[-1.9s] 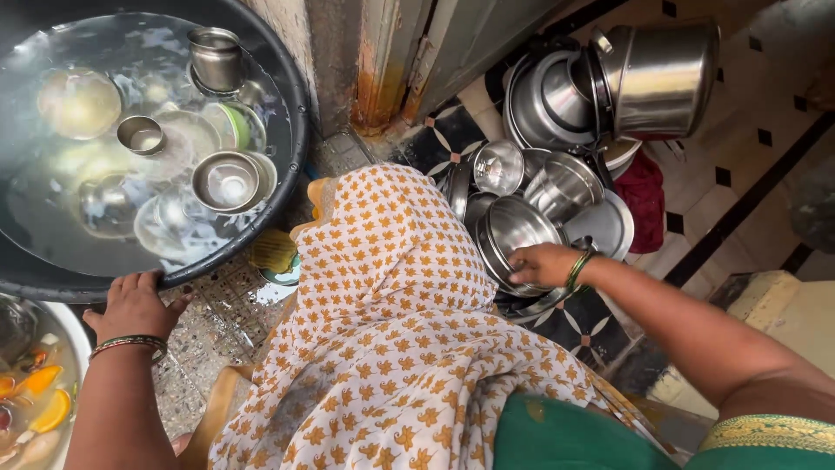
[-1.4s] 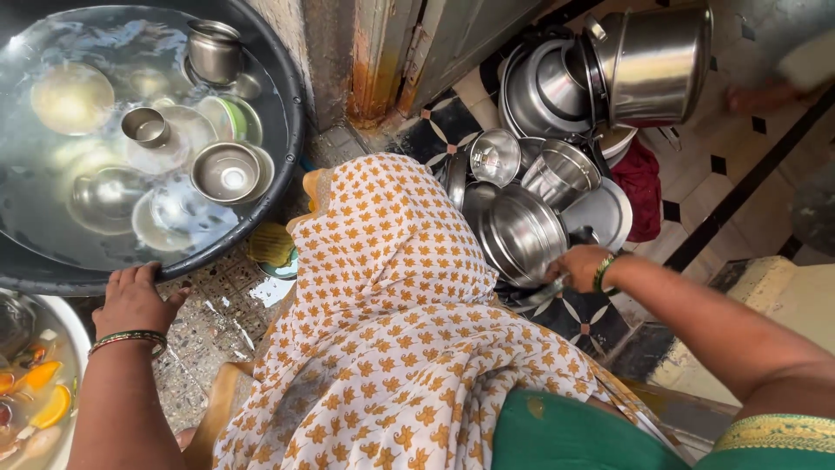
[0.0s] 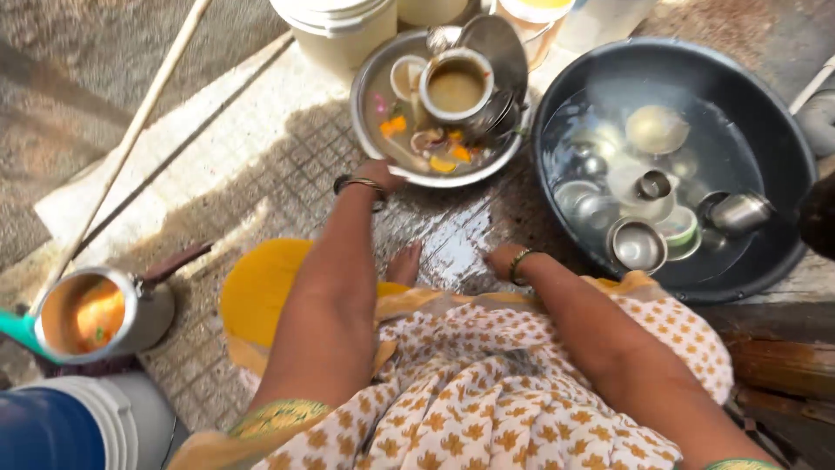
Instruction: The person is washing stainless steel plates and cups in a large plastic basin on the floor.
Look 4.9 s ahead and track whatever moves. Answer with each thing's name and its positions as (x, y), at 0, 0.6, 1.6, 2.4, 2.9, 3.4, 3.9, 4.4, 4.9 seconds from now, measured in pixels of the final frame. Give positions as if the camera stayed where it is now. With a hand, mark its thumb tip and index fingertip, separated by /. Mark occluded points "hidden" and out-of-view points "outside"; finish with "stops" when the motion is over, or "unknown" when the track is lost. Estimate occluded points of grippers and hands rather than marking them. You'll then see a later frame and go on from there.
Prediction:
wide steel basin of dirty dishes: (441, 108) (458, 115) (441, 133) (454, 125) stops
large steel plate: (497, 59) (497, 59) (497, 59) (502, 82) (443, 72) (443, 29) (454, 119) (460, 67) (371, 43)
round dish of green soap: hidden (581, 332) (509, 236) (522, 225) stops
left hand: (408, 184)/(395, 168) (488, 207)/(489, 193) (410, 212)/(414, 208) (496, 132)/(500, 124) (477, 101)/(476, 93) (377, 34)/(371, 38) (398, 110)/(387, 110) (407, 91)/(406, 86) (316, 50)/(304, 37)
right hand: (489, 261)/(487, 255) (556, 307)/(565, 324) (486, 260)/(484, 249) (529, 220)/(534, 193) (529, 214)/(535, 188) (599, 219)/(594, 217) (525, 130)/(508, 119) (493, 263)/(499, 237) (511, 239)/(512, 226)

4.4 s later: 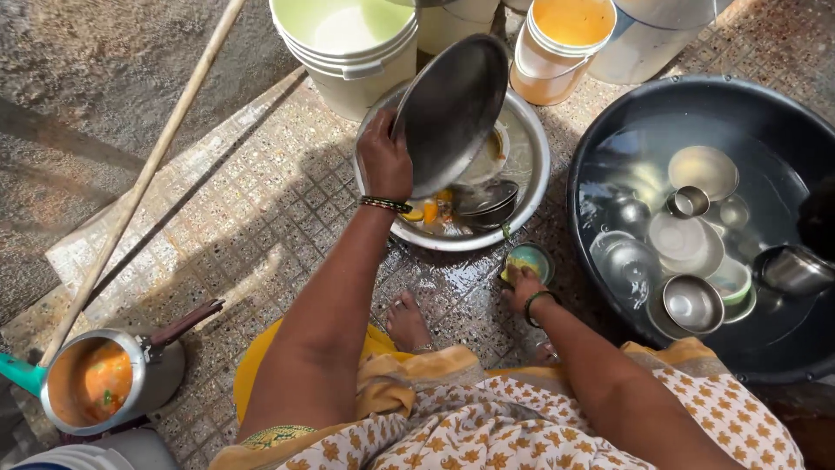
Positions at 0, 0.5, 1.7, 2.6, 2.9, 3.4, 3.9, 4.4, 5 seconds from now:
large steel plate: (450, 115) (356, 82) (411, 218) (432, 230) (440, 219) (474, 236) (499, 228) (539, 227) (627, 217)
yellow-green scrub sponge: (517, 270) (514, 261) (445, 225) (485, 203) (440, 244) (495, 191) (452, 253) (503, 231) (505, 217)
left hand: (399, 129)/(398, 123) (293, 93)/(281, 78) (390, 194)/(383, 176) (396, 202)/(400, 182) (392, 202)/(395, 182) (407, 208)/(414, 189) (407, 211)/(416, 192) (411, 209)/(421, 197) (477, 214)/(487, 212)
right hand: (503, 296)/(510, 266) (522, 271)/(523, 257) (450, 246)/(455, 204) (457, 236)/(477, 183) (434, 276)/(431, 227) (447, 234)/(462, 187) (443, 284)/(446, 232) (469, 269)/(470, 222) (465, 268)/(455, 238)

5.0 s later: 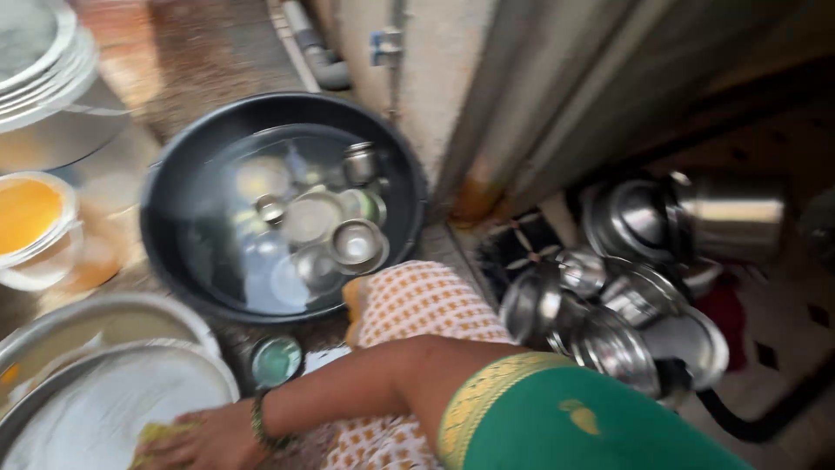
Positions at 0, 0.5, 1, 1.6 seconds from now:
large steel plate: (115, 415) (155, 377) (189, 344) (167, 409)
yellow-green scrub sponge: (157, 444) hidden hidden (213, 374)

